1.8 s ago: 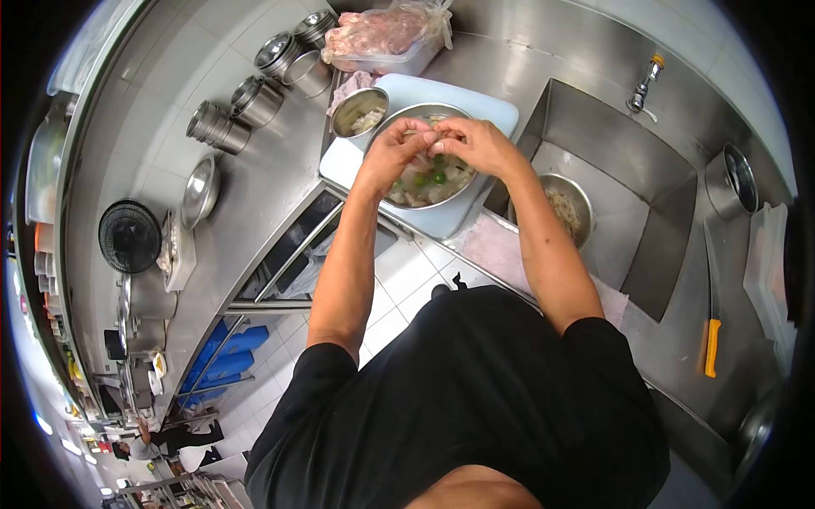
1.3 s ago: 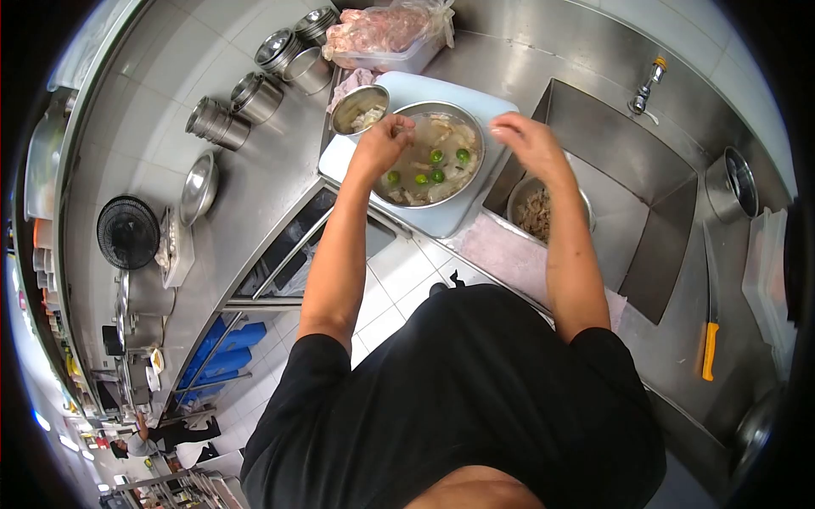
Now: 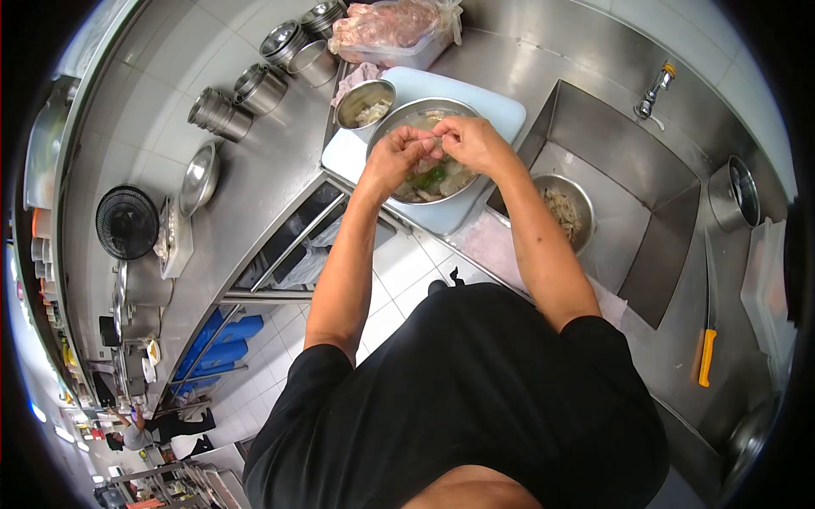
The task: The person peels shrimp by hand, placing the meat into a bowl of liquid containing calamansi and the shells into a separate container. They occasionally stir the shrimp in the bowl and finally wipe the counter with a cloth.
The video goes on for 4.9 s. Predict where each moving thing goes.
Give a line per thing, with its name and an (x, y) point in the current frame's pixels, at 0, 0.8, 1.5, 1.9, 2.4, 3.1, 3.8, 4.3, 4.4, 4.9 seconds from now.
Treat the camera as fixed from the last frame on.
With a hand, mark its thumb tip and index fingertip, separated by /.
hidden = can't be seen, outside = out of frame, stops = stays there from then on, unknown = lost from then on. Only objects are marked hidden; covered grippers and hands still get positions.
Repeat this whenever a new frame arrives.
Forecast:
raw shrimp: (433, 141) (442, 156) (428, 125) hidden hidden hidden hidden hidden hidden hidden
raw shrimp: hidden hidden hidden hidden hidden (418, 137) (440, 133) (416, 160) (424, 154) (431, 157)
left hand: (431, 141)/(431, 141) (438, 159)/(431, 157) (413, 113)/(423, 112) (436, 158)/(433, 127) (430, 171)/(425, 140) (418, 146)/(415, 132) (436, 127)/(442, 125) (418, 162)/(422, 157) (427, 156)/(428, 150) (428, 159)/(427, 157)
right hand: (446, 139)/(439, 133) (453, 157)/(456, 149) (453, 146)/(460, 147) (554, 167)/(556, 160) (478, 151)/(470, 148) (428, 142)/(416, 123) (451, 137)/(450, 127) (558, 178)/(560, 172) (548, 159)/(547, 148) (437, 161)/(432, 152)

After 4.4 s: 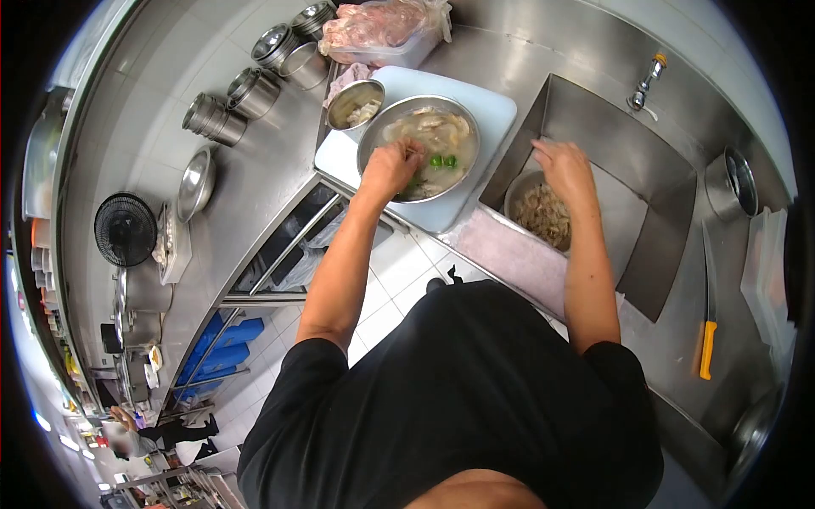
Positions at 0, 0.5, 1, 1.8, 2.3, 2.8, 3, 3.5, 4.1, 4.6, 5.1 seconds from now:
raw shrimp: (414, 153) (421, 156) (422, 149) (410, 142) (386, 114) hidden hidden hidden hidden hidden hidden
raw shrimp: hidden hidden hidden hidden hidden hidden (422, 142) (406, 136) (423, 140) (411, 154) (434, 143)
left hand: (417, 154)/(418, 149) (417, 158)/(417, 156) (409, 152)/(412, 144) (404, 143)/(411, 139) (380, 116)/(389, 112) (428, 150)/(423, 139) (429, 143)/(421, 138) (407, 146)/(395, 125) (421, 131)/(422, 134) (416, 168)/(415, 157) (431, 144)/(433, 143)
right hand: (540, 153)/(538, 142) (427, 159)/(422, 151) (431, 151)/(417, 146) (422, 155)/(424, 149) (448, 136)/(451, 137) (546, 163)/(545, 157) (493, 141)/(491, 129) (424, 135)/(419, 127) (433, 146)/(429, 137) (532, 146)/(532, 142) (444, 146)/(439, 134)

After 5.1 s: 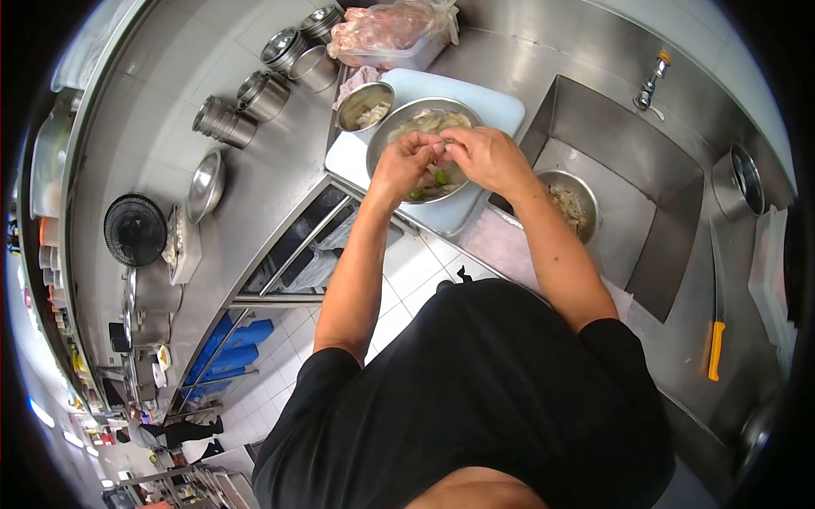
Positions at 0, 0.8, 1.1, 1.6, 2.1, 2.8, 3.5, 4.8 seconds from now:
raw shrimp: (443, 144) (426, 140) (434, 144) (430, 143) (405, 139) hidden hidden hidden
raw shrimp: hidden hidden hidden hidden hidden hidden (427, 140) (443, 151)
left hand: (440, 145)/(442, 144) (422, 144)/(421, 131) (437, 151)/(437, 137) (422, 136)/(431, 136) (409, 146)/(406, 141) (383, 112)/(377, 99) (428, 131)/(430, 130) (434, 151)/(437, 145)
right hand: (453, 146)/(448, 135) (439, 141)/(433, 133) (446, 141)/(445, 133) (436, 150)/(443, 147) (523, 141)/(524, 131) (454, 141)/(455, 137) (465, 144)/(467, 137) (457, 145)/(447, 142)

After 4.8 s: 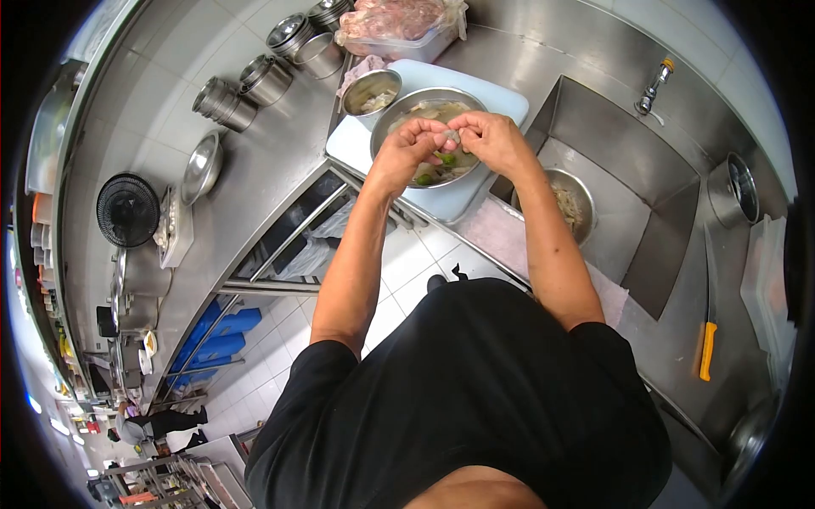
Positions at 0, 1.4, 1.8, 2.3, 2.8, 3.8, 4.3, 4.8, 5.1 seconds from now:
raw shrimp: (451, 136) (456, 128) (442, 134) (384, 83) hidden hidden hidden hidden hidden
raw shrimp: hidden hidden hidden hidden hidden (418, 119) (441, 127) (441, 129) (431, 121)
left hand: (443, 135)/(445, 131) (456, 138)/(453, 126) (439, 121)/(444, 128) (390, 85)/(387, 80) (456, 135)/(458, 123) (421, 126)/(416, 120) (435, 131)/(435, 131) (433, 130)/(432, 124) (426, 127)/(427, 112)
right hand: (465, 132)/(454, 128) (459, 132)/(461, 125) (452, 141)/(460, 143) (507, 131)/(507, 135) (554, 169)/(558, 159) (534, 131)/(532, 129) (455, 127)/(452, 117) (453, 124)/(439, 123) (443, 119)/(437, 115)

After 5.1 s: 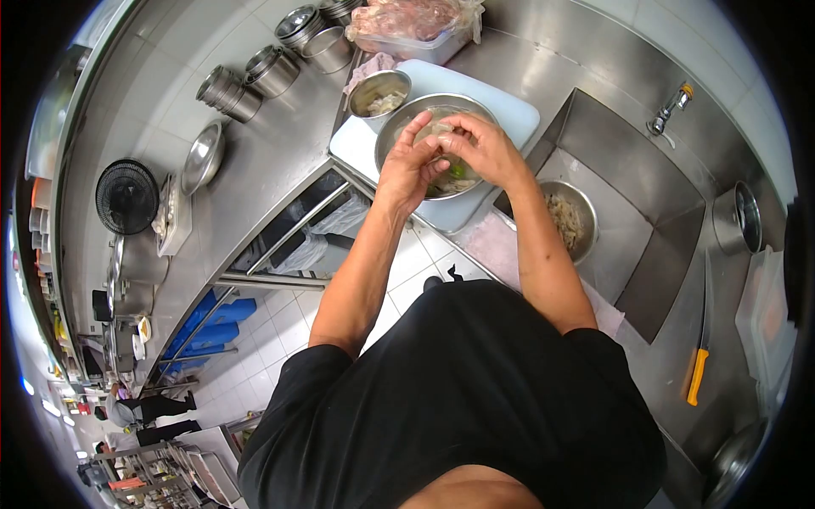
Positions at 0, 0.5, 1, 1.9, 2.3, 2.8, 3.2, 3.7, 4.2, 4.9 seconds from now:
raw shrimp: (439, 132) (438, 134) (402, 104) hidden hidden hidden hidden hidden hidden hidden
raw shrimp: hidden hidden hidden (470, 118) (435, 126) (435, 129) (445, 153) (442, 152) (444, 144) (448, 146)
left hand: (434, 139)/(436, 122) (431, 130)/(437, 127) (400, 95)/(406, 97) (466, 126)/(465, 123) (433, 132)/(421, 122) (438, 134)/(437, 132) (443, 152)/(442, 147) (435, 152)/(439, 146) (436, 146)/(438, 138) (445, 165)/(442, 141)
right hand: (453, 132)/(446, 126) (448, 141)/(453, 142) (472, 135)/(476, 135) (482, 127)/(486, 126) (445, 132)/(452, 130) (497, 140)/(496, 136) (502, 150)/(501, 133) (456, 146)/(447, 140) (461, 143)/(450, 136) (450, 150)/(456, 145)

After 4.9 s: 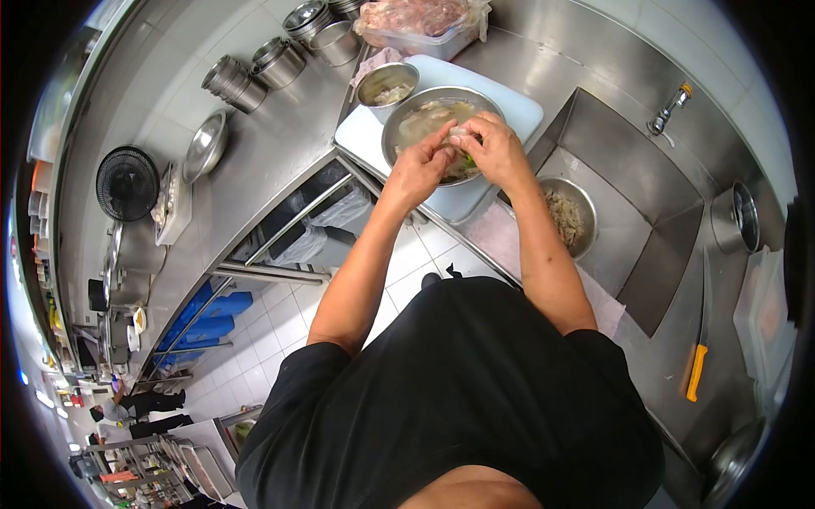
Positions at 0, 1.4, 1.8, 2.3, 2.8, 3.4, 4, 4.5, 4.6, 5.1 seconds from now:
raw shrimp: hidden hidden (457, 116) (451, 136) (444, 137) (453, 144) (450, 140) (451, 142) (460, 144) (451, 143)
left hand: (452, 151)/(449, 129) (434, 116)/(432, 109) (455, 126)/(449, 104) (450, 131)/(450, 129) (440, 142)/(442, 133) (454, 146)/(455, 141) (449, 136)/(450, 130) (448, 143)/(448, 137) (458, 143)/(457, 138) (452, 142)/(451, 142)
right hand: (458, 137)/(463, 133) (553, 164)/(554, 162) (469, 138)/(466, 104) (464, 139)/(461, 131) (532, 142)/(529, 134) (471, 145)/(468, 138) (492, 140)/(484, 139) (543, 151)/(542, 142) (512, 149)/(512, 134) (466, 144)/(464, 137)

